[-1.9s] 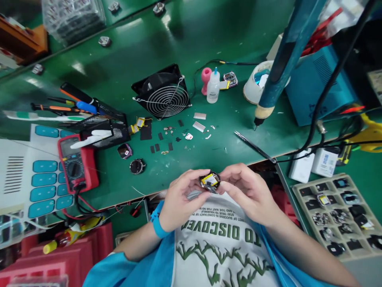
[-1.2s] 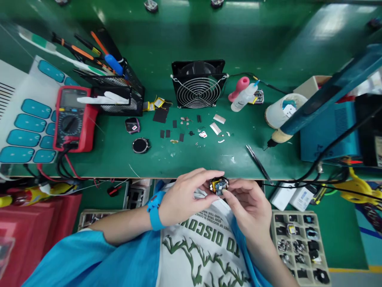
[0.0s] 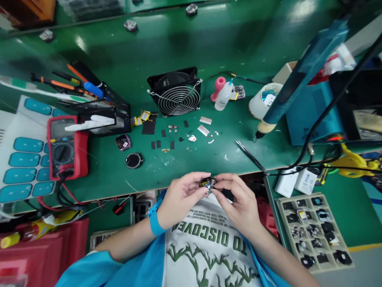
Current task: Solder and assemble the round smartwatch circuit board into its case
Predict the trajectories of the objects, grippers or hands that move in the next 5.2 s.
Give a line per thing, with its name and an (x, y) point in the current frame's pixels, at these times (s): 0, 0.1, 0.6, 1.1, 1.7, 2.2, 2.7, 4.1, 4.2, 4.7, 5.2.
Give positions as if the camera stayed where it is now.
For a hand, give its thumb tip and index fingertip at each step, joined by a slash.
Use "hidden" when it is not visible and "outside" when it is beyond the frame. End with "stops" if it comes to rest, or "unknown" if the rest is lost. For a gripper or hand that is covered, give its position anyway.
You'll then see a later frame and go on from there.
round smartwatch circuit board assembly: (208, 184) (207, 182) (197, 172) (192, 167) (200, 173) (202, 173) (200, 175) (197, 175) (196, 174) (201, 172) (201, 173)
black tweezers: (251, 157) (251, 157) (248, 154) (238, 157) (246, 160) (232, 178) (234, 184) (234, 183) (231, 183) stops
round black watch case: (134, 160) (134, 160) (134, 160) (134, 160) (134, 160) (134, 160) (134, 160) (144, 166) (141, 165) (146, 162) (146, 162)
left hand: (210, 189)/(211, 175) (210, 186)/(210, 173) (196, 171)/(203, 168) (192, 176)/(195, 160) (198, 180)/(200, 174) (199, 181)/(200, 175) (201, 184)/(197, 182) (140, 172)/(144, 158) (148, 168)/(146, 156) (200, 183)/(201, 168) (201, 178)/(201, 169)
right hand: (215, 189)/(214, 189) (215, 188)/(214, 186) (248, 154)/(251, 154) (237, 163)/(240, 165) (233, 161)/(232, 162) (213, 176)/(209, 176) (212, 179)/(207, 179) (213, 179)/(208, 180) (213, 178)/(208, 179) (214, 177)/(209, 178) (214, 175)/(208, 175)

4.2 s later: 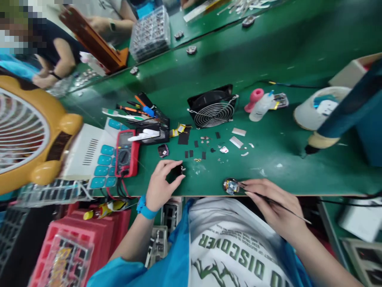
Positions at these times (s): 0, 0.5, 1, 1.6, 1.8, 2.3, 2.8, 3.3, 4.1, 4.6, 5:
round smartwatch circuit board assembly: (231, 187) (235, 184) (235, 186) (235, 185) (235, 185) (236, 183) stops
black tweezers: (273, 203) (275, 201) (273, 200) (274, 191) (271, 184) (270, 185) (272, 187) (276, 189) (272, 189) (268, 185) (270, 185)
left hand: (184, 174)/(183, 162) (234, 196)/(236, 180) (234, 191)/(235, 181) (236, 192)/(234, 181) (236, 191)/(235, 181) (236, 190)/(235, 181) (233, 185)/(235, 181) (234, 187)/(235, 180) (233, 188)/(226, 193) (234, 189)/(226, 193) (234, 187)/(235, 179)
right hand: (251, 193)/(244, 194) (251, 192)/(245, 192) (251, 190)/(244, 189) (250, 188)/(244, 188) (248, 185)/(242, 185) (250, 185)/(244, 184) (252, 186)/(243, 183) (254, 186)/(241, 180) (250, 188)/(239, 183) (251, 186)/(243, 184) (251, 185)/(243, 183)

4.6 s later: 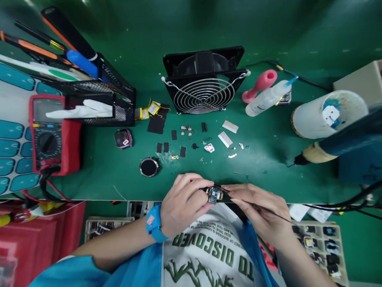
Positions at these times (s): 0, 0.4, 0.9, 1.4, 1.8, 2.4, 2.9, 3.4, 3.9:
black tweezers: (255, 205) (257, 206) (265, 205) (267, 208) (265, 209) (264, 207) (262, 203) (259, 210) (269, 226)
left hand: (214, 201)/(204, 206) (214, 199)/(216, 190) (219, 205)/(218, 191) (219, 204)/(214, 199) (220, 205)/(218, 195) (220, 204)/(218, 195) (220, 205)/(217, 196) (219, 205)/(217, 196) (217, 212)/(207, 205)
right hand: (234, 200)/(227, 201) (235, 201)/(227, 199) (238, 201)/(232, 201) (242, 204)/(234, 203) (239, 203)/(232, 202) (235, 200)/(230, 200) (236, 198)/(230, 199) (237, 202)/(229, 204) (244, 216)/(243, 218)

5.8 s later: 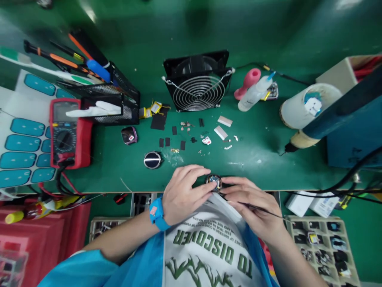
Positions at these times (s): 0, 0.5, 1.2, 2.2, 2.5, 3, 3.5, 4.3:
black tweezers: (253, 206) (252, 191) (253, 192) (250, 195) (248, 192) (247, 194) (246, 195) (251, 197)
right hand: (230, 201)/(224, 200) (231, 188)/(224, 188) (234, 189)/(227, 189) (228, 190)/(221, 189) (224, 187)/(218, 188) (224, 187)/(218, 188) (224, 189)/(216, 190) (226, 190)/(216, 189)

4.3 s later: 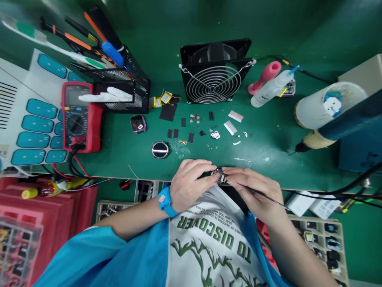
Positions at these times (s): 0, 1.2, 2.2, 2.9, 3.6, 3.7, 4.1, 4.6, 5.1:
black tweezers: (257, 192) (262, 187) (259, 191) (254, 196) (260, 191) (259, 195) stops
right hand: (231, 184)/(223, 182) (242, 183)/(238, 182) (239, 185)/(233, 183) (231, 183)/(222, 182) (239, 188)/(234, 186) (237, 190)/(232, 189) (236, 191)/(230, 189) (235, 190)/(228, 187) (235, 189)/(227, 187)

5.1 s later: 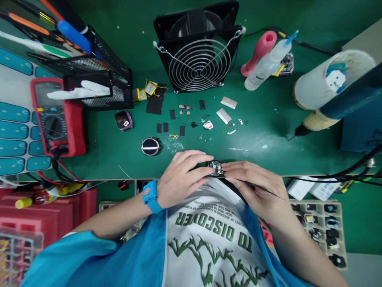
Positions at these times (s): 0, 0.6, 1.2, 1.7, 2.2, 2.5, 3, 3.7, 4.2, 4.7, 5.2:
round smartwatch circuit board assembly: (215, 168) (217, 169) (216, 168) (217, 168) (218, 168) (219, 168) (219, 168) (229, 183) (234, 187) stops
black tweezers: (254, 187) (255, 182) (263, 173) (271, 177) (258, 194) (256, 194) (260, 194) (284, 183) (288, 188) (282, 185) (284, 188)
left hand: (210, 177)/(214, 171) (212, 172)/(217, 166) (215, 179)/(219, 173) (217, 177)/(221, 174) (218, 178)/(221, 174) (218, 178)/(221, 174) (219, 179)/(220, 174) (223, 190)/(235, 173) (224, 194)/(250, 183) (225, 196)/(241, 185) (226, 199)/(247, 186)
right hand: (231, 181)/(222, 181) (231, 177)/(225, 180) (237, 173)/(234, 174) (242, 174)/(242, 172) (234, 183)/(228, 179) (233, 182)/(227, 178) (236, 183)/(230, 177) (265, 182)/(263, 179) (269, 187)/(266, 183) (267, 184)/(263, 181) (268, 187)/(263, 184)

